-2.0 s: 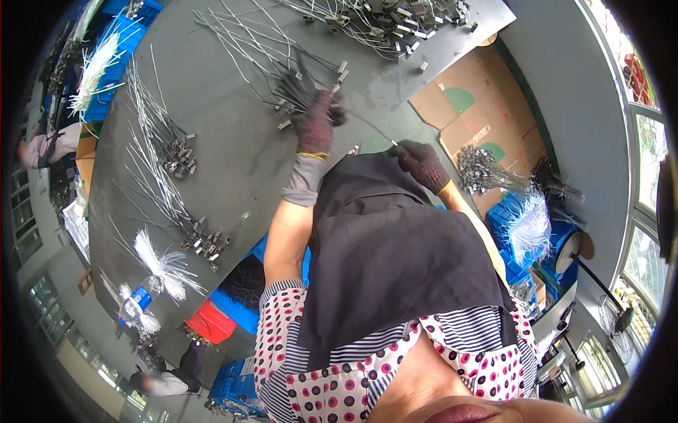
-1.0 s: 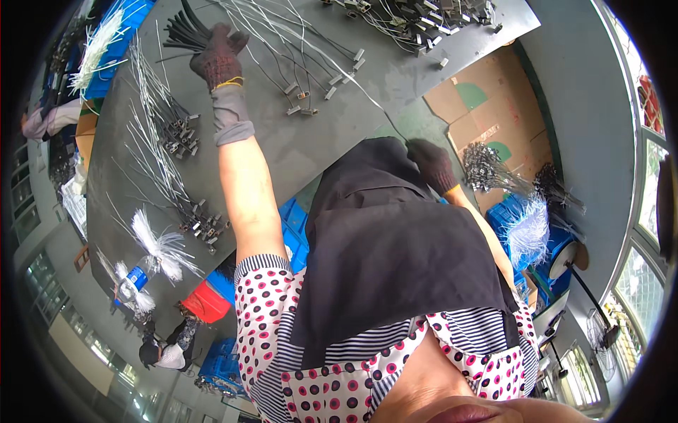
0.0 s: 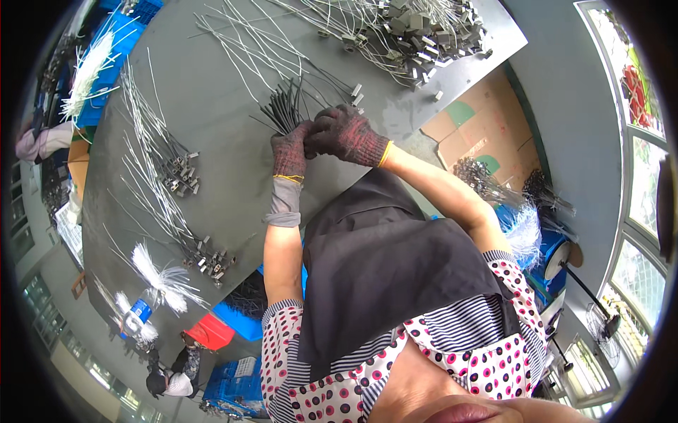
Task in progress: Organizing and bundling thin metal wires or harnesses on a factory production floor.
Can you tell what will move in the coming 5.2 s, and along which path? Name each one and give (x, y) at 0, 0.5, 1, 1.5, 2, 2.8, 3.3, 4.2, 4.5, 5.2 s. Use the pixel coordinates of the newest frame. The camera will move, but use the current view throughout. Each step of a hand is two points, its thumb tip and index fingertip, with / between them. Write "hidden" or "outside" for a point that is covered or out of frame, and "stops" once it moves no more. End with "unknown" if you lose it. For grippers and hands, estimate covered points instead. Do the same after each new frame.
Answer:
bundle of black sleeves: (284, 111) (260, 120) (311, 107) (367, 95) (328, 77) (353, 94) (311, 85) (345, 85) (341, 77) (359, 97)
metal wire with clip end: hidden (339, 26) (344, 32) (396, 131) (405, 153) (328, 52) hidden hidden hidden hidden
metal wire with clip end: hidden hidden hidden hidden hidden hidden (333, 29) (401, 146) (417, 158) (326, 62)
left hand: (311, 124)/(312, 129) (283, 118)/(288, 125) (336, 114)/(342, 114) (389, 105)/(395, 106) (355, 72)/(360, 73) (374, 113)/(376, 101) (327, 90)/(321, 95) (380, 95)/(380, 88) (367, 80)/(370, 78) (372, 111)/(379, 102)
right hand: (324, 149)/(309, 143) (396, 61)/(402, 60) (405, 75)/(404, 66) (436, 216)/(434, 220) (446, 236)/(445, 240) (386, 83)/(382, 87) (389, 75)/(387, 69) (448, 235)/(448, 240) (457, 233)/(456, 239) (385, 82)/(374, 91)

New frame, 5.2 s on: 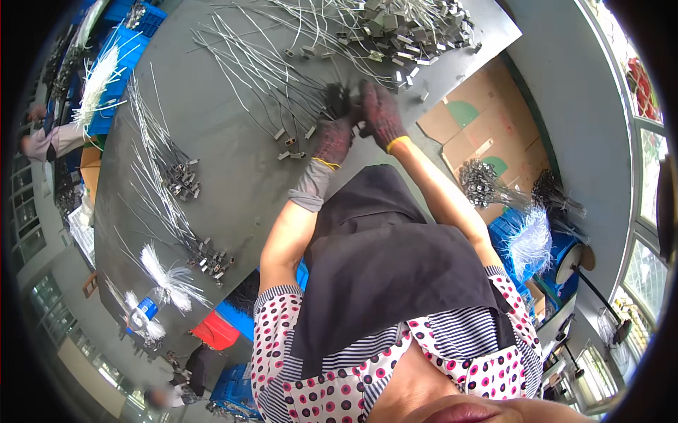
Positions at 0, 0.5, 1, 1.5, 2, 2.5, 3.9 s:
bundle of black sleeves: (336, 104) (278, 109) (276, 102) (238, 132) (307, 94) (326, 91) (264, 121)
metal wire with clip end: hidden hidden hidden (302, 14) (321, 34) (375, 125) (358, 156)
left hand: (350, 116)/(357, 106) (308, 119)/(316, 109) (297, 110)/(306, 112) (260, 126)/(267, 121) (336, 95)/(341, 83) (353, 92)/(359, 91) (293, 115)/(293, 106)
right hand: (359, 85)/(353, 96) (307, 73)/(314, 68) (313, 132)/(314, 121) (319, 49)/(329, 49) (368, 91)/(371, 86) (434, 224)/(431, 222) unknown

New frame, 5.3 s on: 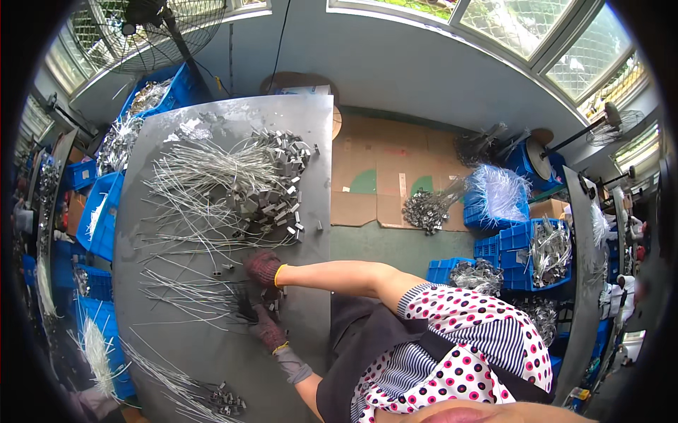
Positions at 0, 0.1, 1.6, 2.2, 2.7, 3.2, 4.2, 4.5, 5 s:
bundle of black sleeves: (247, 307) (248, 315) (245, 301) (275, 298) (250, 315) (236, 308) (256, 281) (229, 300) (231, 317)
metal wire with clip end: (201, 239) (202, 247) (335, 283) (284, 297) hidden hidden hidden hidden hidden
metal wire with clip end: hidden hidden hidden hidden hidden hidden (288, 270) (314, 285) (312, 296)
left hand: (264, 308)/(255, 313) (259, 315)/(256, 322) (254, 286)/(260, 281) (286, 290)/(290, 287) (256, 317)/(263, 325) (247, 298)/(255, 297) (274, 269)/(278, 264) (236, 282)/(241, 275) (235, 298)/(245, 294)
right hand: (254, 274)/(249, 261) (258, 279)/(253, 269) (424, 277)/(425, 274) (317, 284)/(314, 270) (259, 278)/(257, 272) (245, 275)/(246, 269) (380, 291)/(378, 293) (413, 289)/(416, 290) (391, 290)/(397, 288)

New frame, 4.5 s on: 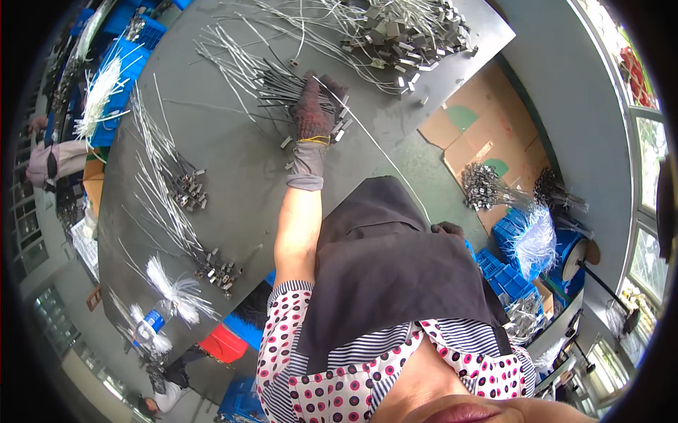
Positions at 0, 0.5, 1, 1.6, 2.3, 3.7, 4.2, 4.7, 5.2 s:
bundle of black sleeves: (288, 89) (275, 106) (295, 110) (269, 118) (333, 97) (296, 105) (287, 115) (313, 122) (351, 97)
metal wire with clip end: (375, 144) (368, 150) (266, 76) hidden hidden hidden hidden hidden hidden
metal wire with clip end: hidden hidden hidden (307, 16) (390, 147) hidden hidden hidden hidden
metal wire with clip end: hidden hidden hidden hidden hidden hidden hidden (317, 35) (362, 68)
left hand: (312, 78)/(321, 77) (297, 92)/(309, 97) (311, 107)/(310, 100) (290, 117)/(294, 123) (360, 101)/(365, 102) (320, 108)/(321, 116) (309, 117)/(310, 115) (338, 124)/(342, 120) (384, 116)/(384, 109)
right hand: (436, 229)/(435, 233) (427, 212)/(430, 215) (307, 92)/(308, 82) (316, 63)/(323, 60) (444, 222)/(441, 227) (370, 68)/(375, 56) (355, 64)/(355, 62) (355, 53)/(355, 47) (413, 139)/(405, 134)

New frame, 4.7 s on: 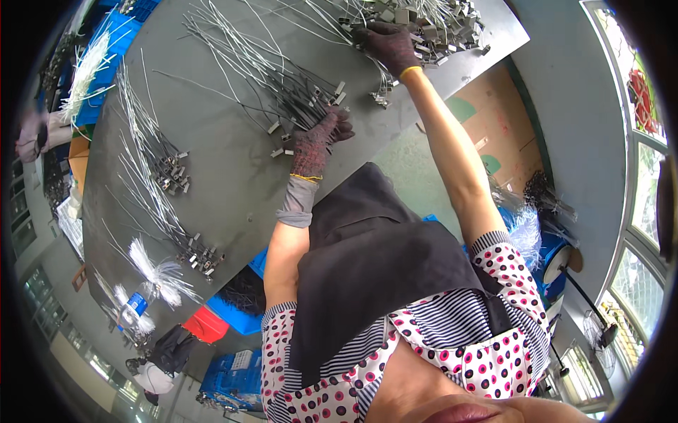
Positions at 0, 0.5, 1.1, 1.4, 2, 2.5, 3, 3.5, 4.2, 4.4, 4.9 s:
bundle of black sleeves: (305, 110) (349, 85) (300, 84) (308, 90) (354, 108) (344, 108) (353, 88) (335, 91) (359, 110) (351, 105) (326, 96)
metal wire with clip end: (318, 16) (364, 55) (398, 155) (397, 161) (331, 49) hidden hidden hidden hidden hidden hidden
metal wire with clip end: hidden hidden hidden hidden hidden (337, 29) (376, 92) (404, 146) (355, 93) (329, 84) (298, 65)
left hand: (333, 114)/(337, 110) (382, 109)/(383, 100) (329, 77)/(335, 76) (333, 91)/(336, 88) (374, 130)/(379, 123) (362, 120)/(363, 129) (381, 94)/(382, 93) (359, 84)/(368, 88) (383, 120)/(385, 119) (376, 111)/(381, 113) (350, 114)/(345, 107)
right hand: (359, 38)/(358, 32) (411, 137)/(403, 130) (443, 233)/(443, 237) (443, 230)/(441, 234) (382, 92)/(382, 90) (389, 86)/(393, 80) (443, 182)/(441, 182) (461, 241)/(461, 245) (424, 159)/(422, 157) (401, 119)/(392, 118) (352, 92)/(353, 94)

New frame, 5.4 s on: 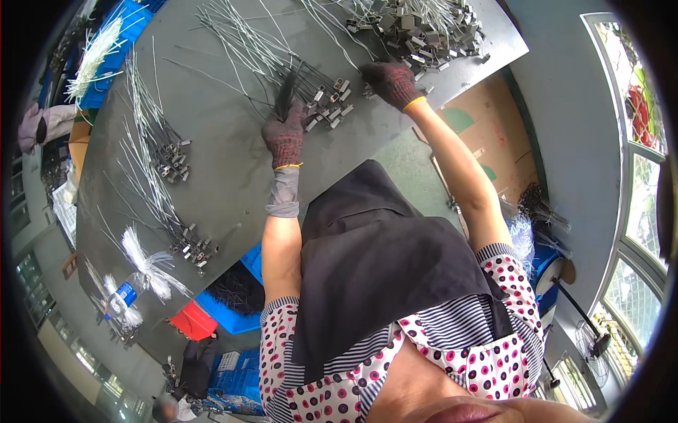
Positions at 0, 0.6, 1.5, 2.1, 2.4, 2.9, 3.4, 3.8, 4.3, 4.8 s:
bundle of black sleeves: (285, 97) (357, 101) (347, 94) (363, 110) (329, 100) (316, 92) (307, 87) (352, 99) (312, 80) (302, 84)
metal wire with clip end: (328, 30) (338, 38) (406, 156) (348, 82) (301, 61) (286, 53) hidden hidden hidden hidden
metal wire with clip end: hidden hidden hidden hidden hidden hidden (344, 45) (374, 120) (392, 150) (388, 155)
left hand: (299, 102)/(300, 106) (376, 115)/(383, 115) (374, 90)/(378, 89) (383, 125)/(385, 117) (355, 111)/(355, 97) (341, 110)/(343, 102) (324, 102)/(325, 107) (372, 112)/(379, 108) (345, 78)/(347, 73) (328, 83)/(337, 85)
right hand: (370, 78)/(365, 72) (381, 92)/(382, 88) (444, 248)/(445, 255) (409, 137)/(412, 130) (373, 93)/(369, 98) (334, 89)/(337, 75) (380, 94)/(381, 86) (428, 204)/(423, 206) (441, 239)/(440, 244) (441, 240)/(440, 243)

